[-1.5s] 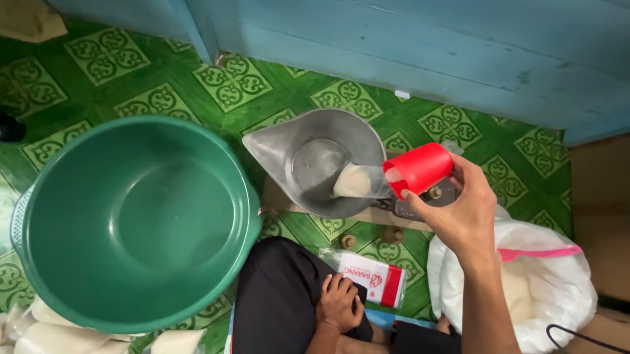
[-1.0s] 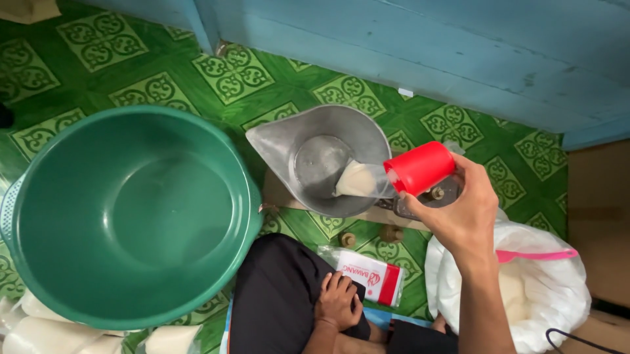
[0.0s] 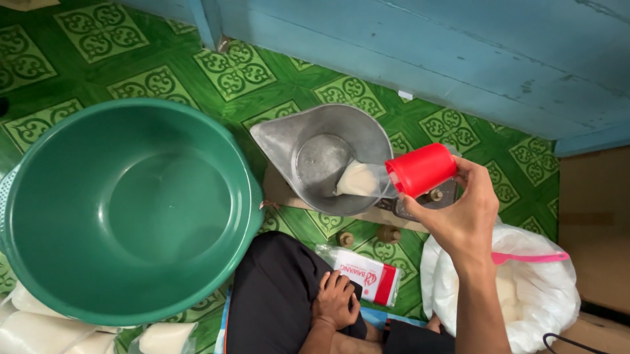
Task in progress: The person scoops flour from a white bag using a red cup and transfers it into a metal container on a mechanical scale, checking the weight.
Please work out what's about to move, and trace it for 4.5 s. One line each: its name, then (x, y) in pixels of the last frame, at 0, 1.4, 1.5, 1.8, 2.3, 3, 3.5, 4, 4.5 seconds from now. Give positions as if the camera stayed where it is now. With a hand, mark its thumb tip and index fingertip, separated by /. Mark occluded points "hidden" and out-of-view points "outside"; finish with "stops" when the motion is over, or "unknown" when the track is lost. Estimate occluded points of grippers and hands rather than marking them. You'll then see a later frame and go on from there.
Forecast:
red plastic cup: (421, 170) (434, 172) (429, 170) (423, 170) (433, 178) (561, 302) (491, 294) (539, 292) (514, 279)
right hand: (409, 197)/(453, 161) (422, 193)/(464, 164) (414, 195)/(461, 162) (409, 198)/(456, 165) (431, 194)/(460, 169) (536, 306)/(591, 314) (473, 303)/(510, 294) (517, 297)/(560, 297) (498, 279)/(532, 282)

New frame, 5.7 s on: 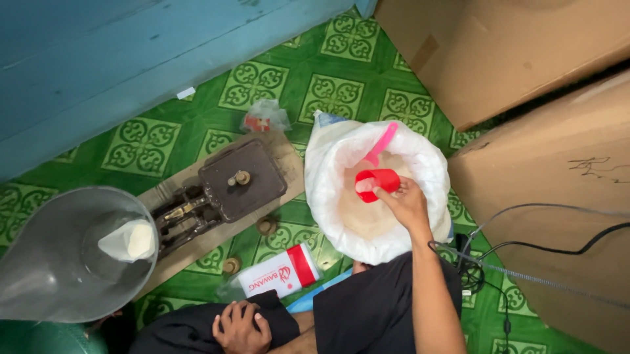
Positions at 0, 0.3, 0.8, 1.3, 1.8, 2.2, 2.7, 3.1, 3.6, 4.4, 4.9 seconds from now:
red plastic cup: (377, 184) (378, 190) (305, 209) (168, 242) (101, 244) (96, 241) (89, 243) (83, 244) (76, 249) (75, 247) (111, 235)
left hand: (259, 314)/(258, 308) (257, 316)/(256, 311) (255, 320)/(254, 314) stops
right hand: (376, 190)/(391, 178) (378, 197)/(396, 181) (308, 221)/(332, 188) (163, 262)/(192, 206) (106, 275)/(115, 207) (114, 274)/(104, 212) (109, 274)/(91, 213) (108, 274)/(82, 216) (103, 278)/(71, 220) (103, 277)/(70, 219) (112, 264)/(129, 200)

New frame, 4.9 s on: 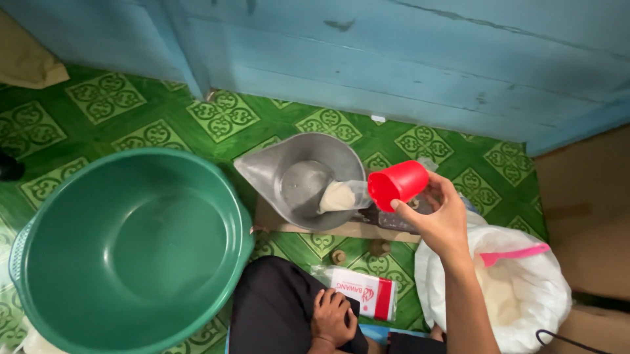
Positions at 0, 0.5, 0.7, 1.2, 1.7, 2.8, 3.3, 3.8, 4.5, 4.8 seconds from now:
red plastic cup: (398, 185) (472, 256) (517, 299) (510, 288) (508, 285) (487, 276) (500, 283) (522, 289) (537, 312) (502, 291)
left hand: (353, 312)/(349, 308) (355, 313)/(351, 312) (357, 316)/(354, 315) (359, 314)/(359, 311) (359, 312)/(358, 310) (357, 312)/(356, 308) (356, 310)/(352, 309) (353, 312)/(351, 309) (335, 310)/(333, 302) (309, 309)/(300, 284)
right hand: (396, 203)/(420, 173) (475, 272)/(490, 255) (507, 308)/(543, 301) (494, 299)/(530, 287) (497, 284)/(519, 285) (473, 280)/(489, 277) (500, 284)/(505, 287) (525, 293)/(527, 292) (552, 320)/(551, 317) (513, 300)/(518, 294)

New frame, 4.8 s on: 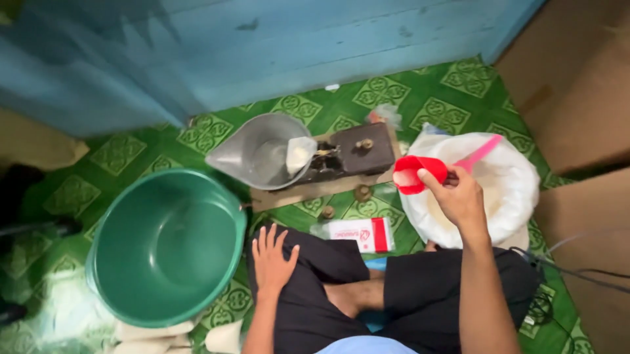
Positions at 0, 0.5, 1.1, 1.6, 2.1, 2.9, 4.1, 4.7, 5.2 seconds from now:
red plastic cup: (419, 173) (351, 142) (307, 125) (299, 127) (301, 128) (299, 126) (301, 129) (298, 126) (319, 122)
left hand: (296, 247)/(285, 231) (292, 235)/(286, 230) stops
right hand: (423, 174)/(439, 172) (344, 146)/(373, 126) (301, 142)/(324, 108) (294, 148)/(313, 111) (298, 150)/(314, 111) (297, 150)/(311, 109) (297, 152)/(315, 113) (296, 151)/(308, 109) (315, 139)/(334, 106)

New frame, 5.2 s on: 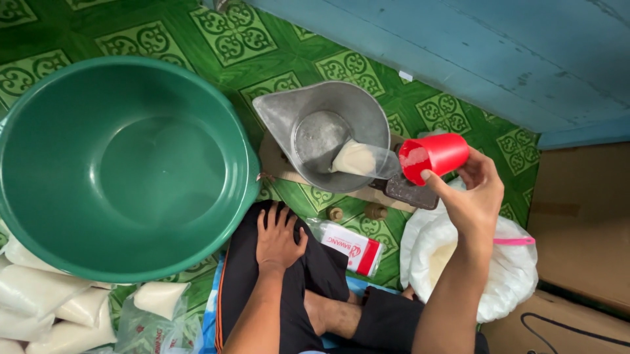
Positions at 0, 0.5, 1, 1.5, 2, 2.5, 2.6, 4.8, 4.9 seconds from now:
red plastic cup: (433, 157) (412, 154) (412, 153) (419, 155) (451, 214) (503, 295) (510, 297) (455, 261) (455, 261)
left hand: (300, 229)/(294, 218) (300, 228)/(294, 218) (301, 229)/(294, 218) (300, 227)/(295, 218) (299, 230)/(295, 220) (302, 239)/(299, 227) (302, 241)/(300, 231) unknown
right hand: (419, 175)/(462, 150) (394, 179)/(442, 147) (393, 180)/(442, 145) (399, 180)/(449, 147) (458, 225)/(473, 208) (485, 295)/(523, 299) (487, 292)/(528, 302) (443, 270)/(463, 264) (444, 269)/(460, 264)

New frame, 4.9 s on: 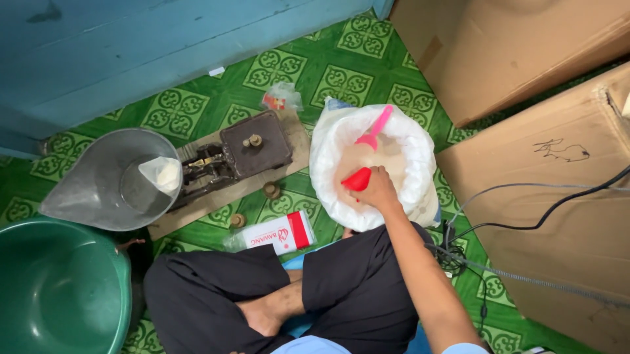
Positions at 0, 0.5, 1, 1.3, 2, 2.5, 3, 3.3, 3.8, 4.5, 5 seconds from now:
red plastic cup: (357, 179) (370, 171) (376, 163) (372, 162) (257, 158) (161, 156) (133, 157) (128, 155) (124, 158) stops
right hand: (349, 194)/(367, 177) (363, 177)/(374, 167) (374, 168)/(391, 155) (372, 168)/(388, 155) (256, 163)/(275, 146) (153, 170)/(177, 131) (136, 182)/(138, 128) (138, 183)/(128, 129) (137, 184)/(120, 132) (135, 185)/(118, 134) (132, 187)/(120, 137)

